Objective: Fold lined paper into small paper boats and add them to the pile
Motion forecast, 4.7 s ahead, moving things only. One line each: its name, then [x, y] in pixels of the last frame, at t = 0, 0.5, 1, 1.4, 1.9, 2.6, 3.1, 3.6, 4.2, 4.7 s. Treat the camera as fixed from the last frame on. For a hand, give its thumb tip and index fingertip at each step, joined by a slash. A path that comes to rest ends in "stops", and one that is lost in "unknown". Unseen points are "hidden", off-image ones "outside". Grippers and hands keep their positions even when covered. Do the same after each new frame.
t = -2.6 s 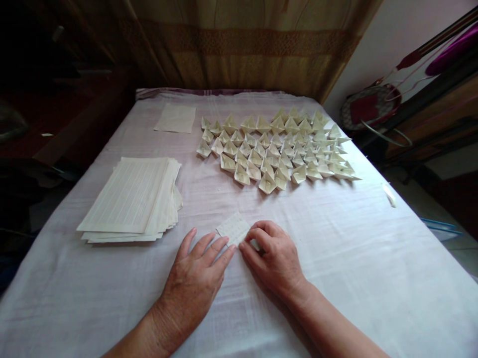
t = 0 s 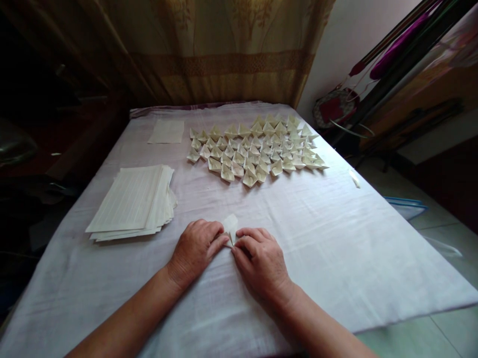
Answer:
small folded lined paper: [231, 229] [230, 228] [229, 228] [229, 228] [230, 227] [230, 227] [229, 226] [227, 226] [228, 234] [224, 236]
left hand: [226, 236]/[220, 241] [224, 236]/[219, 238] [222, 234]/[221, 236] [222, 233]/[221, 235] [222, 233]/[221, 235] [222, 232]/[221, 234] [222, 232]/[220, 233] [220, 239]/[222, 236] [219, 242]/[221, 239] [213, 258]/[226, 252]
right hand: [236, 245]/[235, 251] [234, 245]/[229, 244] [234, 242]/[231, 245] [235, 242]/[229, 239] [235, 248]/[228, 241] [236, 248]/[227, 239] [236, 248]/[228, 236] [235, 249]/[226, 240] [241, 234]/[227, 224] [236, 247]/[232, 248]

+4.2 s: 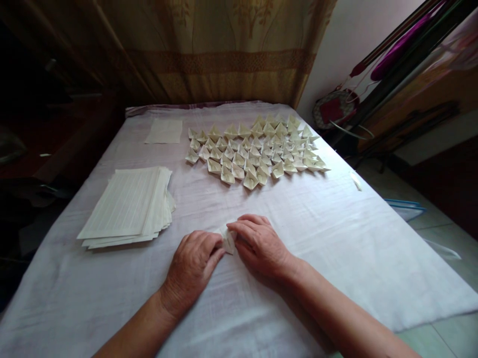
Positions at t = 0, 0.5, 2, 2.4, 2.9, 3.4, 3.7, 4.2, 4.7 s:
small folded lined paper: [229, 240] [225, 241] [220, 238] [219, 237] [223, 236] [225, 237] [227, 241] [231, 236] [231, 236]
left hand: [220, 248]/[222, 244] [213, 266]/[227, 259] [219, 270]/[231, 256] [220, 270]/[232, 256] [218, 270]/[230, 259] [225, 260]/[233, 255] [218, 260]/[226, 252] [225, 257]/[225, 257] [225, 244]/[220, 248]
right hand: [242, 239]/[228, 228] [237, 254]/[234, 254] [233, 238]/[234, 243] [232, 241]/[231, 244] [245, 237]/[239, 239] [239, 256]/[230, 254] [238, 256]/[231, 250] [238, 264]/[231, 253] [240, 260]/[231, 252]

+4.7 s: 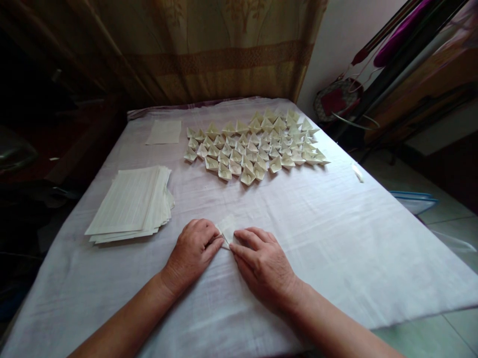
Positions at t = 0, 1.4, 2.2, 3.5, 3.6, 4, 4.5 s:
left hand: [222, 238]/[217, 242] [216, 245]/[221, 240] [216, 247]/[223, 239] [209, 261]/[227, 252] [209, 261]/[227, 252] [212, 260]/[229, 248] [217, 254]/[230, 249]
right hand: [236, 253]/[228, 246] [233, 258]/[225, 249] [236, 257]/[226, 246] [228, 230]/[229, 232] stops

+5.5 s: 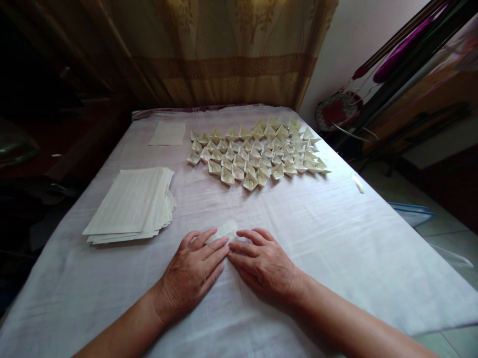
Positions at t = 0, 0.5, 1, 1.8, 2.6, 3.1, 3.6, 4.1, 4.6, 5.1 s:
small folded lined paper: [225, 233] [225, 235] [222, 236] [225, 239] [226, 238] [227, 234] [220, 224] [223, 230] [224, 237] [221, 238]
left hand: [221, 261]/[231, 250] [217, 265]/[229, 250] [216, 267]/[228, 248] [214, 269]/[218, 239] [220, 260]/[226, 250] [229, 253]/[223, 250] [203, 234]/[207, 239] [209, 230]/[214, 232] [209, 239]/[222, 227] [213, 256]/[224, 231]
right hand: [236, 264]/[227, 258] [240, 261]/[227, 254] [240, 263]/[226, 251] [239, 264]/[227, 255] [237, 266]/[224, 256] [238, 229]/[227, 220] [239, 227]/[232, 225] [236, 214]/[224, 211] [242, 230]/[232, 227] [234, 236]/[227, 228]

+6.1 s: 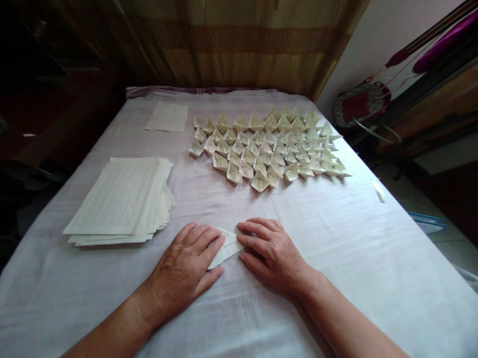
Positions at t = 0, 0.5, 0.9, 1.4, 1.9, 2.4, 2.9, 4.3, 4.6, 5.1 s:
left hand: [221, 266]/[227, 241] [220, 264]/[227, 241] [221, 260]/[226, 241] [218, 248]/[226, 242] [217, 249]/[226, 241] [213, 242]/[221, 238] [213, 245]/[222, 245] [207, 250]/[203, 259] [206, 249]/[202, 255] [204, 248]/[201, 249]
right hand: [242, 252]/[235, 240] [241, 246]/[234, 243] [239, 238]/[237, 243] [245, 230]/[240, 236] [241, 240]/[239, 243] [239, 236]/[239, 243] [239, 235]/[240, 241] [230, 240]/[238, 245] stops

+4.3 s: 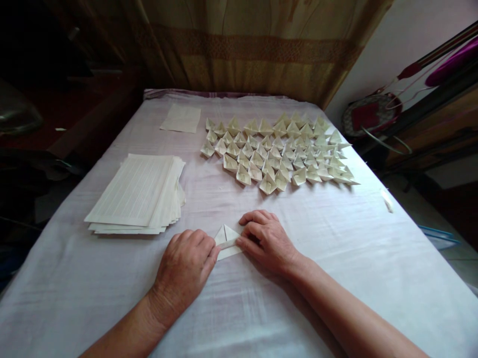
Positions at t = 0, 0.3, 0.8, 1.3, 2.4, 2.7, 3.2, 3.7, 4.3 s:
small folded lined paper: [227, 242] [227, 242] [226, 243] [225, 240] [230, 241] [232, 242] [242, 222] [246, 225] [227, 240]
left hand: [216, 246]/[211, 255] [214, 245]/[211, 251] [212, 245]/[210, 245] [216, 244]/[212, 246] [221, 240]/[224, 234] [226, 238]/[230, 232] [247, 222]/[232, 220] [237, 224]/[242, 223] [214, 253]/[216, 250]
right hand: [238, 239]/[246, 243] [239, 236]/[244, 242] [239, 236]/[241, 234] [228, 241]/[236, 239] [243, 233]/[245, 234] [246, 230]/[245, 232] [246, 236]/[248, 216] [261, 225]/[251, 228] [244, 245]/[238, 244]

